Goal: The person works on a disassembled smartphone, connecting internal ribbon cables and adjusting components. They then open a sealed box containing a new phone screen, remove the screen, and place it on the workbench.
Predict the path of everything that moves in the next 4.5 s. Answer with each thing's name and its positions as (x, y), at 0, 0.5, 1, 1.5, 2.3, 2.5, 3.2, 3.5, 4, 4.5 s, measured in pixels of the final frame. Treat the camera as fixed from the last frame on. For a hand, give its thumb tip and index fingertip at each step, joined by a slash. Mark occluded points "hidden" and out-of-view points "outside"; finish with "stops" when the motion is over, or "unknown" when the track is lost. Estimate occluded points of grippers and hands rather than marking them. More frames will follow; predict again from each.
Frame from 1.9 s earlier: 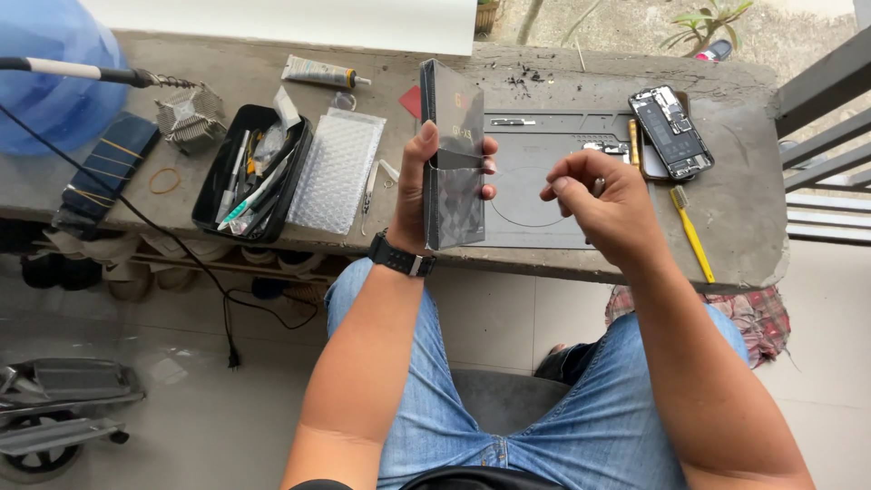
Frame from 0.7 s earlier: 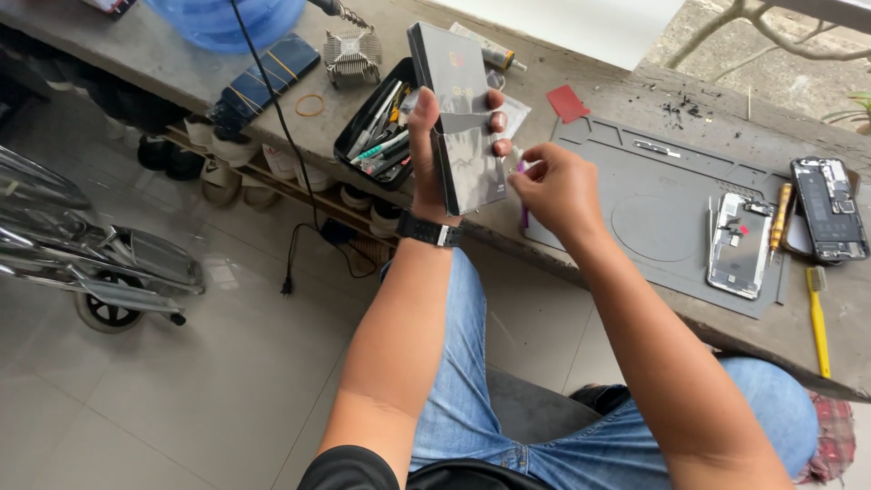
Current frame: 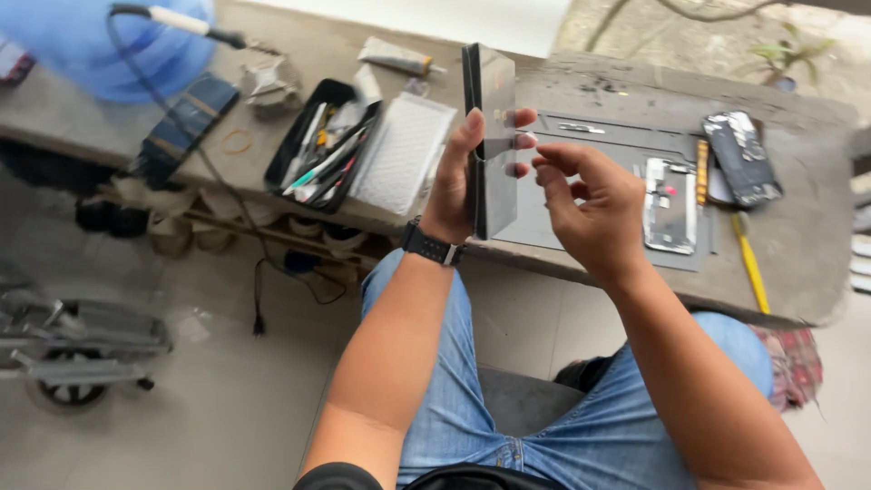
black GX-XS box tray with white insert: (494, 140) (582, 181) (566, 176) (566, 169) (583, 155) (633, 182) (623, 147) (613, 152) (584, 157) (575, 156)
black box lid: (476, 140) (561, 176) (566, 176) (566, 169) (583, 155) (633, 182) (624, 143) (614, 148) (587, 153) (580, 154)
clear plastic wrap: (494, 157) (576, 194) (564, 187) (564, 181) (581, 170) (624, 198) (607, 150) (600, 153) (575, 148) (570, 146)
left hand: (471, 108)/(527, 111) (575, 157)/(636, 137) (555, 136)/(622, 123) (540, 108)/(621, 111) (544, 113)/(615, 121) (599, 123)/(635, 167) (552, 164)/(574, 141) (550, 162)/(578, 119) (553, 149)/(550, 116) (532, 147)/(544, 142)
right hand: (544, 164)/(542, 147) (596, 180)/(600, 167) (606, 174)/(603, 164) (609, 185)/(608, 179) (652, 163)/(668, 129) (677, 151)/(672, 127) (636, 173)/(692, 122) (630, 167)/(652, 159) (586, 186)/(605, 186) (575, 200)/(597, 157)

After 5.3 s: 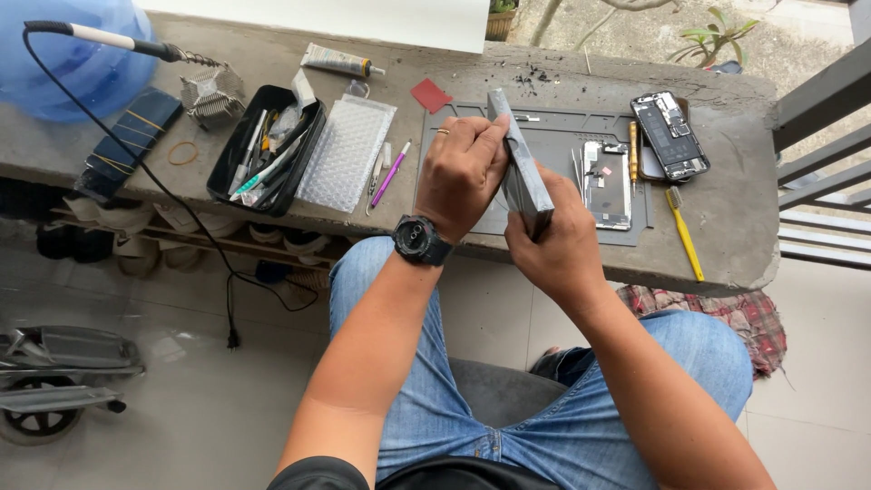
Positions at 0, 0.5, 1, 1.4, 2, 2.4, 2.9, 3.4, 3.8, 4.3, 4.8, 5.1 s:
black GX-XS box tray with white insert: (517, 165) (509, 161) (504, 162) (508, 164) (581, 121) (537, 142) (533, 176) (537, 168) (581, 146) (536, 168) (565, 157) (576, 165)
black box lid: (523, 162) (513, 158) (509, 160) (511, 161) (581, 121) (537, 142) (533, 176) (537, 168) (581, 146) (536, 168) (565, 157) (576, 165)
clear plastic wrap: (514, 155) (502, 149) (501, 148) (488, 146) (507, 152) (506, 155) (501, 174) (503, 165) (546, 149) (525, 177) (510, 159) (533, 184)
left hand: (502, 136)/(508, 117) (463, 135)/(470, 127) (475, 138)/(466, 107) (444, 133)/(440, 121) (466, 131)/(476, 149) (488, 126)/(483, 137) (477, 127)/(494, 149) (486, 133)/(483, 132) (517, 132)/(517, 133) (520, 134)/(503, 116) (477, 138)/(491, 117) (546, 169)/(534, 162)
right hand: (517, 210)/(527, 163) (519, 205)/(523, 160) (525, 200)/(524, 163) (530, 195)/(525, 160) (608, 137)/(607, 145) (566, 165)/(570, 166) (557, 166)/(559, 146) (575, 150)/(561, 163) (617, 153)/(544, 158) (545, 159)/(535, 176) (593, 142)/(589, 137) (607, 136)/(600, 133)

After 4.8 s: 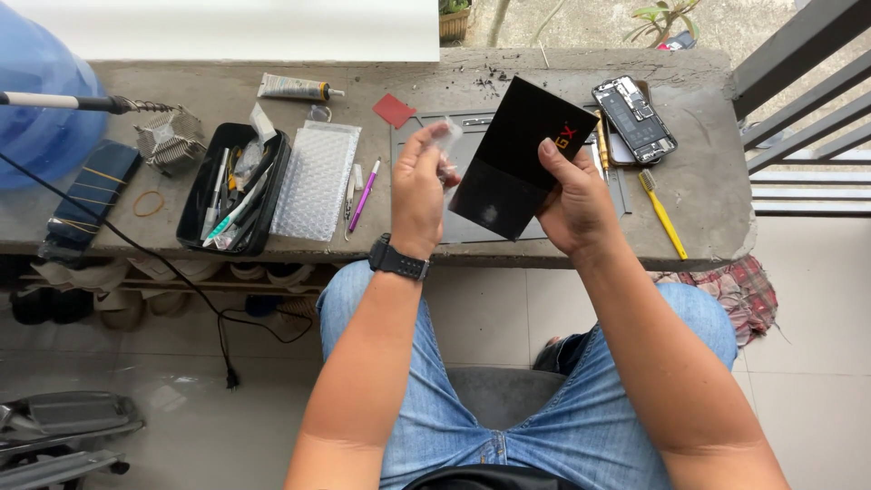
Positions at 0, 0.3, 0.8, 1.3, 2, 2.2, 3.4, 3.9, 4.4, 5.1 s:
black GX-XS box tray with white insert: (523, 158) (535, 165) (567, 134) (579, 124) (523, 149) (521, 155) (526, 153) (503, 146) (475, 164) (432, 178)
black box lid: (523, 158) (535, 165) (567, 134) (579, 124) (517, 155) (514, 160) (527, 152) (505, 143) (485, 157) (445, 170)
clear plastic wrap: (465, 170) (491, 192) (527, 173) (466, 175) (267, 15) (198, 11) (219, 65) stops
left hand: (433, 149)/(444, 127) (505, 173)/(493, 167) (517, 181)/(502, 215) (433, 142)/(429, 123) (204, 76)/(214, 42) (183, 40)/(199, 51) (498, 144)/(508, 132) (486, 165)/(470, 135) (484, 177)/(499, 139) (433, 184)/(458, 148)
right hand: (547, 140)/(543, 135) (561, 132)/(554, 130) (604, 103)/(580, 108) (608, 120)/(611, 115) (544, 146)/(550, 106) (542, 151)/(543, 110) (542, 195)/(529, 174) (540, 177)/(549, 136) (484, 199)/(495, 132) (429, 207)/(451, 139)

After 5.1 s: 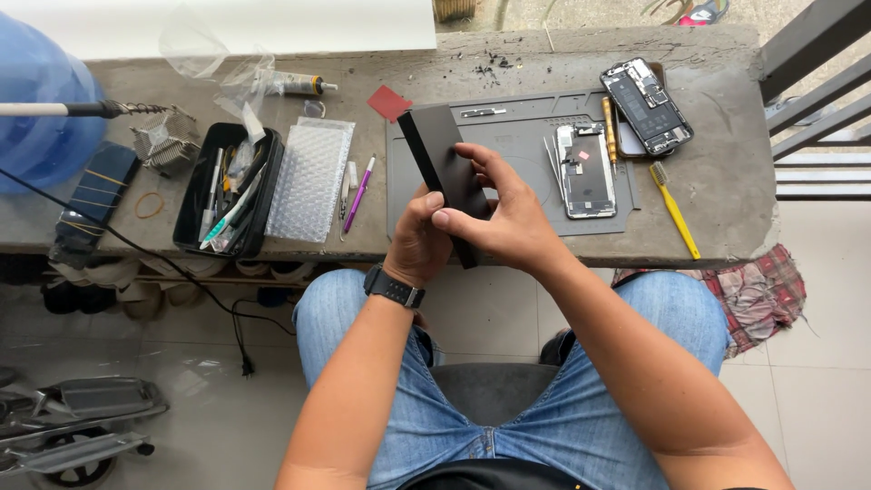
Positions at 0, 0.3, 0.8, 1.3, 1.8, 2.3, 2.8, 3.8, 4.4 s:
black GX-XS box tray with white insert: (438, 186) (432, 191) (429, 191) (419, 180) (414, 178) (421, 189) (437, 183) (453, 163) (480, 164)
black box lid: (450, 180) (443, 185) (439, 185) (462, 156) (500, 122) (490, 84) (278, 84) (275, 98) (275, 98)
new phone screen: hidden hidden hidden (420, 178) (413, 177) (420, 188) (435, 182) (453, 163) (482, 165)
left hand: (439, 193)/(466, 153) (437, 197)/(463, 154) (433, 198)/(448, 154) (390, 187)/(423, 158) (372, 186)/(424, 147) (388, 189)/(435, 161) (400, 189)/(430, 178) (409, 163)/(468, 148) (441, 163)/(498, 155)
right hand: (434, 218)/(458, 144) (434, 221)/(446, 151) (428, 219)/(443, 153) (466, 172)/(466, 130) (533, 113)/(499, 111) (523, 90)/(534, 98) (303, 56)/(293, 39) (505, 156)/(499, 141) (520, 183)/(521, 156)

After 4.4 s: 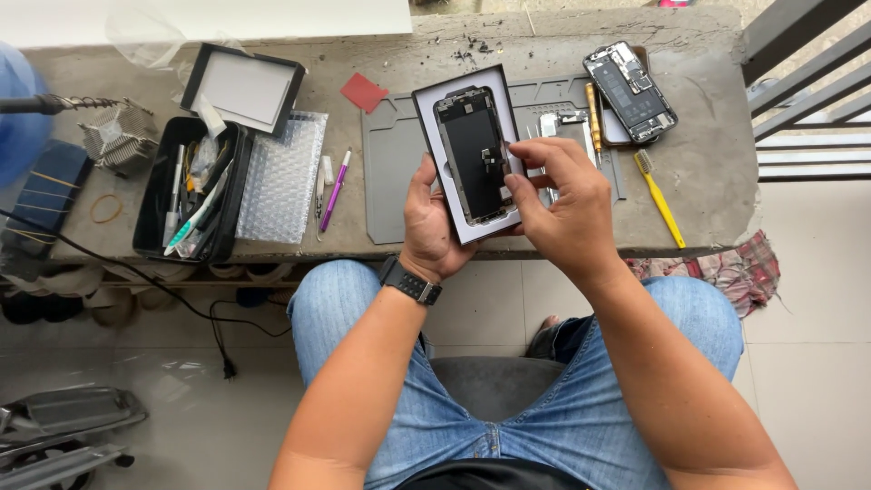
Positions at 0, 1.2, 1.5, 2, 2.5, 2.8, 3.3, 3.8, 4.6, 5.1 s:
black GX-XS box tray with white insert: (472, 154) (515, 147) (514, 132) (514, 128) (512, 132) (514, 137) (502, 132) (489, 128) (438, 118) (389, 107)
new phone screen: (474, 155) hidden hidden hidden hidden (537, 121) (524, 139) (529, 133) (545, 114) (532, 119)
left hand: (432, 154)/(490, 144) (506, 181)/(496, 126) (510, 183)/(488, 120) (517, 179)/(480, 121) (521, 198)/(495, 121) (503, 214)/(502, 122) (496, 205)/(490, 124) (490, 192)/(472, 121) (425, 177)/(420, 139) (360, 146)/(342, 102)
right hand: (513, 173)/(514, 145) (501, 172)/(525, 109) (516, 174)/(521, 120) (522, 168)/(522, 111) (523, 152)/(522, 116) (530, 154)/(530, 111) (542, 152)/(537, 108) (539, 150)/(538, 118) (562, 130)/(561, 106) (550, 133)/(550, 109)

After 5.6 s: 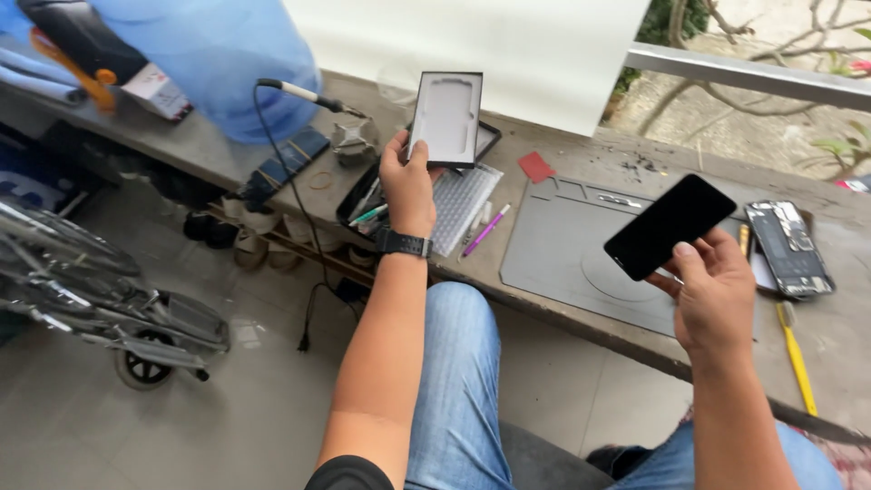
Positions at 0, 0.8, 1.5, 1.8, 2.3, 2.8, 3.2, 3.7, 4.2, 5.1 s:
new phone screen: (670, 227) (656, 234) (655, 233) (627, 212) (587, 197) (611, 227) (614, 237) (623, 240) (618, 249) (585, 221)
left hand: (417, 142)/(405, 132) (503, 163)/(483, 136) (676, 279)/(641, 224) (634, 244)/(638, 222) (611, 243)/(602, 189) (629, 289)/(633, 221) (603, 259)/(611, 198) (604, 266)/(612, 201) (600, 289)/(635, 217) (591, 255)/(592, 191)
right hand: (681, 246)/(684, 224) (669, 248)/(676, 227) (688, 245)/(689, 229) (683, 239)/(679, 226) (598, 267)/(639, 219) (618, 287)/(660, 233) (636, 293)/(677, 227) (648, 293)/(695, 220) (641, 293)/(672, 223) (691, 259)/(703, 231)

